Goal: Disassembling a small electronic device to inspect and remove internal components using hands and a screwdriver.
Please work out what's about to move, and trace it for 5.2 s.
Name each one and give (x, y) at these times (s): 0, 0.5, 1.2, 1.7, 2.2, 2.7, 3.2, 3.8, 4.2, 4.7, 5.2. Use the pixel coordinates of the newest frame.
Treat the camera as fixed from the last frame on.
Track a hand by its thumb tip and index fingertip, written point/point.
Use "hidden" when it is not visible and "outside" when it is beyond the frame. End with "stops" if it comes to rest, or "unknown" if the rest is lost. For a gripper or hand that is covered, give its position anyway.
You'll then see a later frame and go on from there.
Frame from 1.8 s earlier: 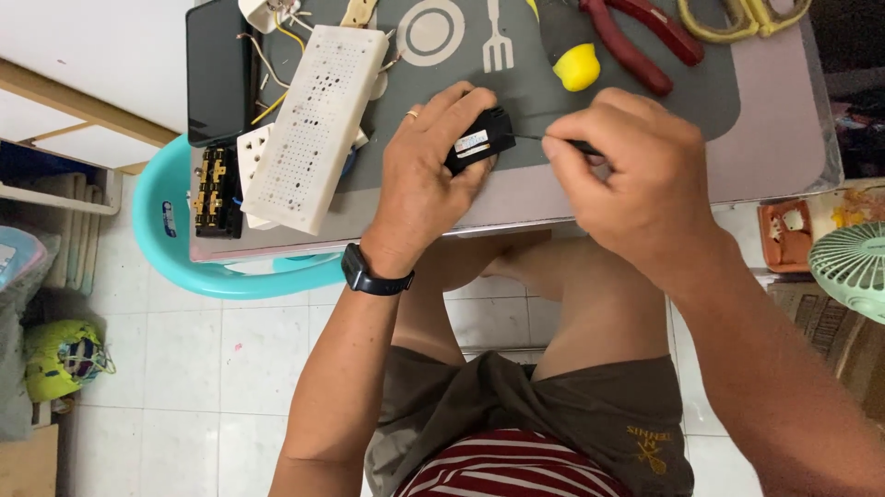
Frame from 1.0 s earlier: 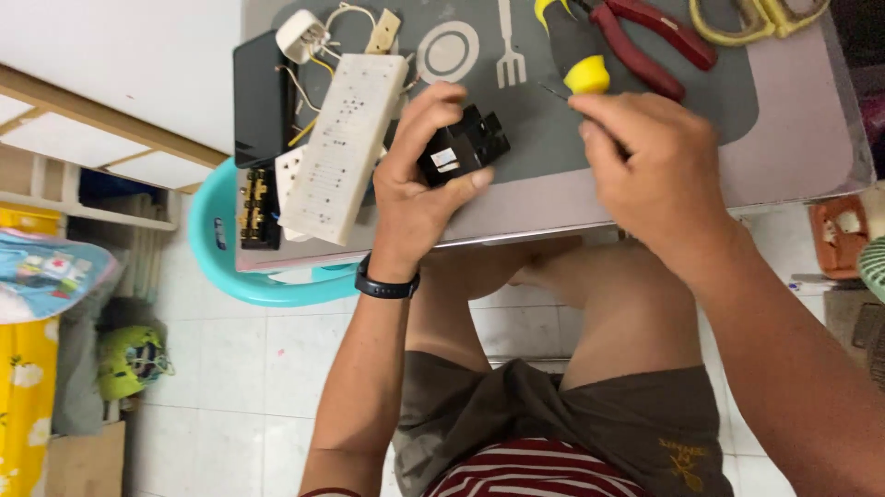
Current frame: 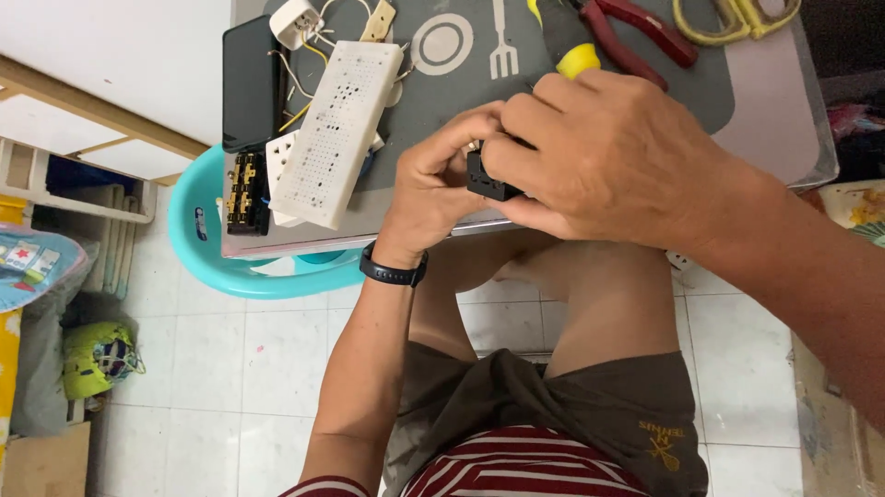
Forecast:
black circuit breaker base: (489, 175) (477, 182) (474, 189) (465, 177) (469, 174) (470, 169) (473, 175) (483, 173) (482, 166) (476, 163) (473, 164)
black breaker cover with white label: (478, 150) (484, 149) (482, 158) (471, 143) (468, 143) (466, 139) (459, 137) (460, 157) (459, 147) (442, 51) (461, 85)
left hand: (506, 193)/(503, 132) (485, 203)/(469, 140) (471, 198)/(479, 141) (473, 192)/(462, 154) (489, 183)/(483, 144) (484, 175)/(481, 136) (462, 200)/(477, 127) (472, 190)/(472, 163) (462, 176)/(472, 140) (453, 79)/(415, 83) (479, 194)/(477, 109)
right hand: (496, 177)/(520, 155) (475, 186)/(485, 117) (476, 203)/(499, 130) (488, 164)/(474, 115) (497, 161)/(475, 130) (504, 156)/(470, 118) (485, 209)/(472, 146) (491, 182)/(497, 143) (494, 183)/(506, 142) (498, 181)/(503, 143) (523, 142)/(509, 133)

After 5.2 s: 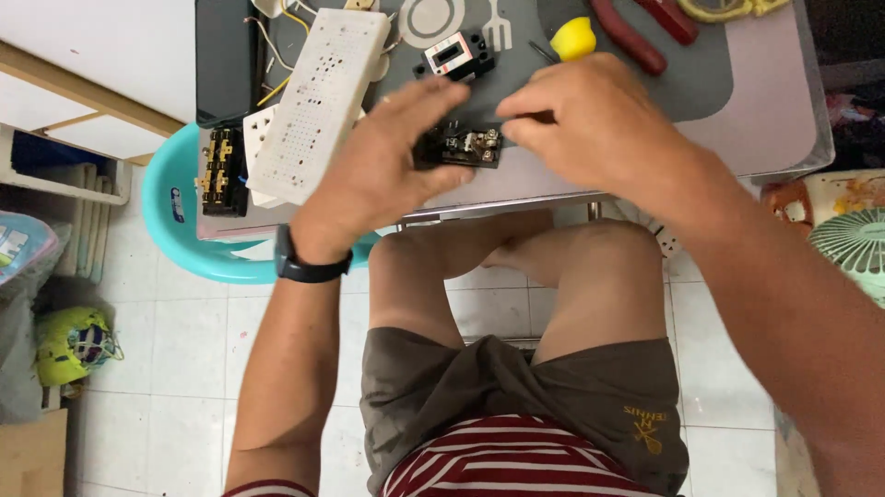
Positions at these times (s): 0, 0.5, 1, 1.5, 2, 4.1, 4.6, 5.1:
black circuit breaker base: (460, 146) (457, 152) (458, 145) (456, 126) (453, 129) (459, 134) (459, 135) hidden
small metal contact strip: (484, 138) (476, 142) (476, 131) (469, 107) (475, 119) stops
left hand: (466, 179)/(465, 88) (462, 164)/(468, 137) (459, 155)/(460, 118) (452, 146)/(453, 100) (459, 154)/(453, 87) (489, 142)/(481, 108) (490, 145)/(484, 114) (480, 142)/(468, 115)
right hand: (513, 124)/(499, 114) (499, 124)/(510, 151) (517, 107)/(525, 139) (496, 91)/(493, 104) (542, 58)/(595, 60) unknown

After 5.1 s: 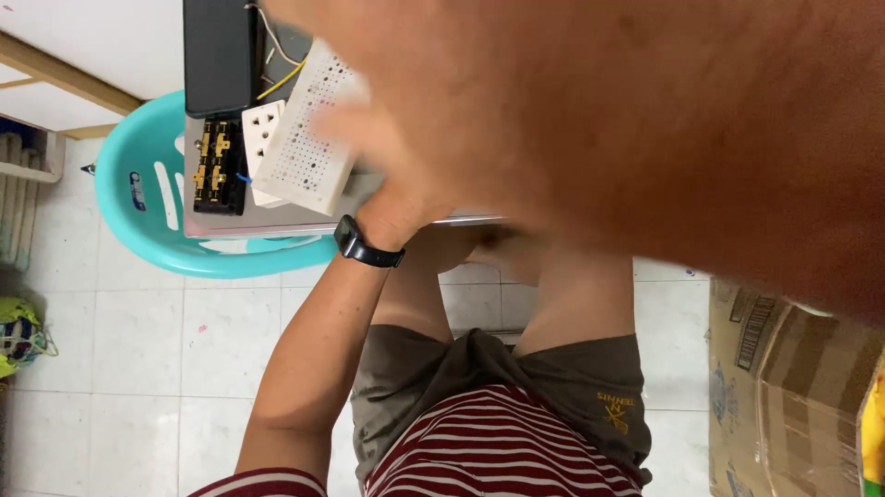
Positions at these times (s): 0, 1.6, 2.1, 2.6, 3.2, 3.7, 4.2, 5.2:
yellow and black screwdriver: hidden hidden (643, 73) (604, 115) stops
left hand: (498, 165)/(486, 137) (500, 178)/(503, 140) (473, 191)/(496, 147) (471, 193)/(496, 148) (482, 193)/(496, 131) (461, 184)/(477, 132) (455, 187)/(462, 137) (449, 188)/(462, 136)
right hand: outside (820, 17)/(840, 22) (647, 91)/(654, 67) (508, 159)/(501, 154) (513, 143)/(508, 145) (515, 155)/(510, 156) (512, 154)/(509, 156) (507, 150)/(501, 153)

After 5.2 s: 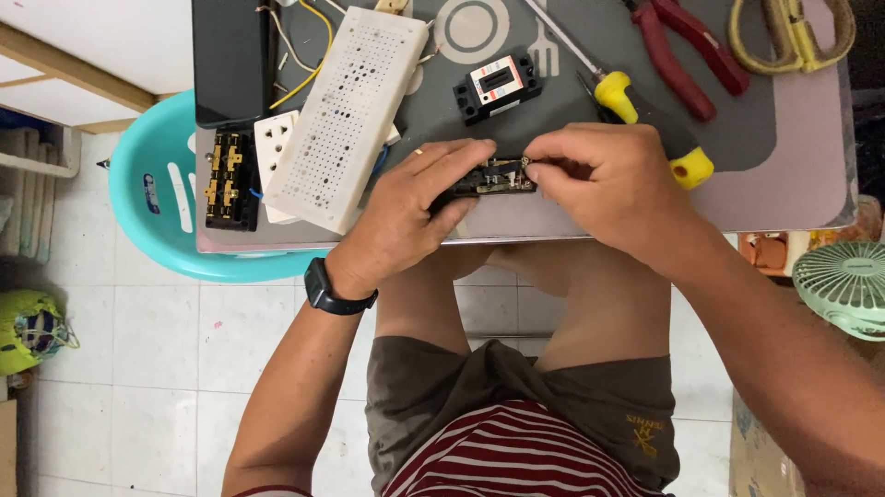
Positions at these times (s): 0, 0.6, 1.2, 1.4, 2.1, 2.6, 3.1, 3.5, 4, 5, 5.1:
black circuit breaker base: (492, 177) (497, 172) (488, 164) (482, 161) (494, 169) (493, 162) (498, 158) stops
small metal contact strip: (516, 163) (515, 150) (497, 147) (494, 144) (505, 155) (507, 149) (511, 144) (518, 144) (514, 149) (526, 148) (524, 145)
left hand: (471, 201)/(489, 148) (473, 190)/(496, 161) (470, 180)/(488, 159) (461, 178)/(488, 166) (481, 184)/(476, 142) (470, 173)/(471, 129) (472, 170)/(473, 127) (474, 171)/(475, 130) (468, 172)/(478, 140) stops
right hand: (537, 163)/(530, 166) (533, 150)/(520, 141) (500, 132)/(500, 162) (526, 147)/(498, 139) (536, 150)/(519, 140) (536, 151)/(528, 161) (533, 138)/(544, 155) (541, 131)/(547, 156) (543, 141)/(543, 162) (559, 142)/(550, 152) (560, 143)/(547, 155)

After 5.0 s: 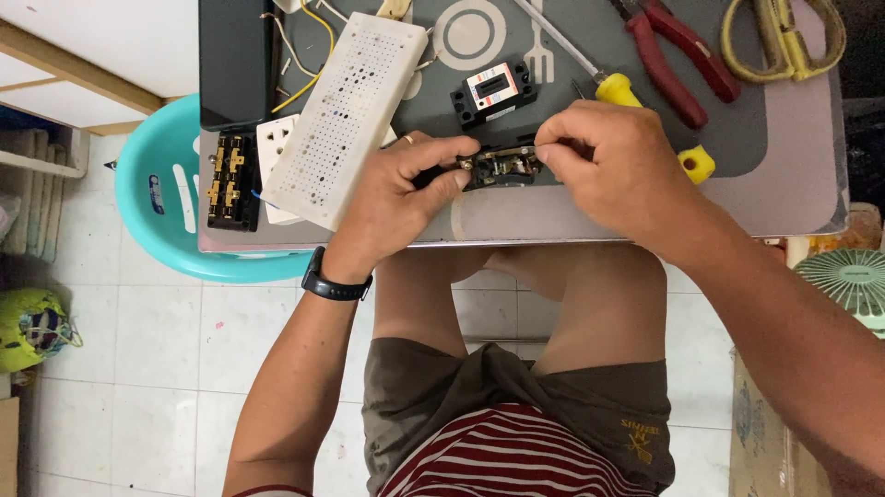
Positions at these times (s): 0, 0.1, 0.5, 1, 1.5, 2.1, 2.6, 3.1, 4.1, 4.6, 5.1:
black circuit breaker base: (495, 166) (495, 163) (499, 151) (511, 154) (511, 154) (511, 154) (512, 150) (505, 161) (504, 168) stops
small metal contact strip: (519, 150) (517, 148) (578, 158) (604, 178) (598, 208) (579, 200) (572, 146) (566, 141) (532, 156) (532, 156) (548, 145)
left hand: (466, 175)/(475, 143) (463, 170)/(475, 140) (454, 149)/(484, 125) (535, 200)/(548, 178) (577, 208)/(588, 195) (557, 201)/(570, 191) (488, 168)/(488, 115) (484, 182)/(493, 130) (486, 187)/(499, 149) (485, 190)/(501, 150) (484, 194)/(501, 151)
right hand: (551, 145)/(543, 154) (553, 146)/(540, 158) (582, 140)/(572, 137) (606, 190)/(621, 130) (600, 202)/(628, 159) (586, 196)/(587, 187) (576, 153)/(561, 147) (574, 153)/(560, 132) (555, 149)/(545, 145) (556, 149)/(544, 149) (569, 145)/(554, 139)

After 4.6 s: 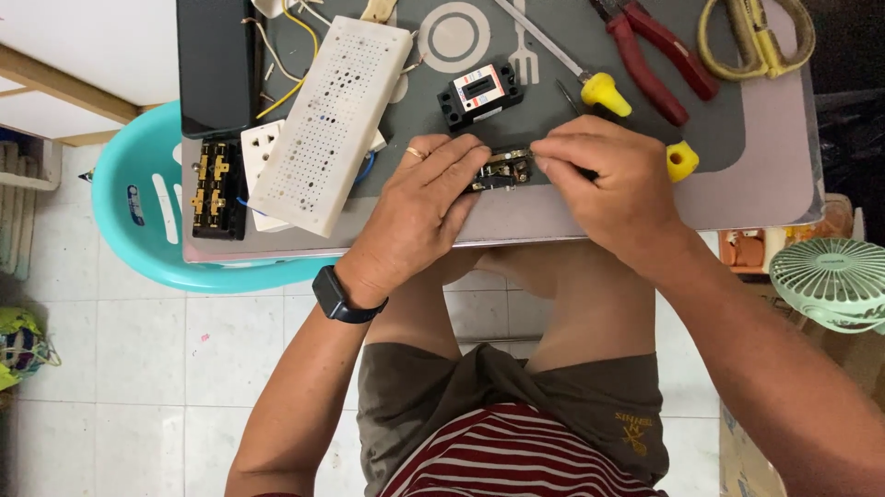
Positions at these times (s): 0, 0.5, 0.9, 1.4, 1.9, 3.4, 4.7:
black circuit breaker base: (494, 170) (492, 173) (494, 173) (477, 173) (482, 147) (494, 151) (496, 151)
small metal contact strip: (520, 155) (535, 144) (543, 147) (552, 149) (540, 133) (519, 138) (511, 141)
left hand: (475, 190)/(489, 150) (474, 194)/(490, 151) (469, 191)/(499, 158) (457, 164)/(488, 142) (462, 170)/(477, 120) (478, 174)/(487, 118) (492, 178)/(485, 129)
right hand: (543, 148)/(532, 148) (556, 144)/(541, 137) (564, 146)/(548, 144) (562, 145)/(551, 149) (548, 142)/(543, 137) (542, 139)/(533, 135) (539, 140)/(534, 131)

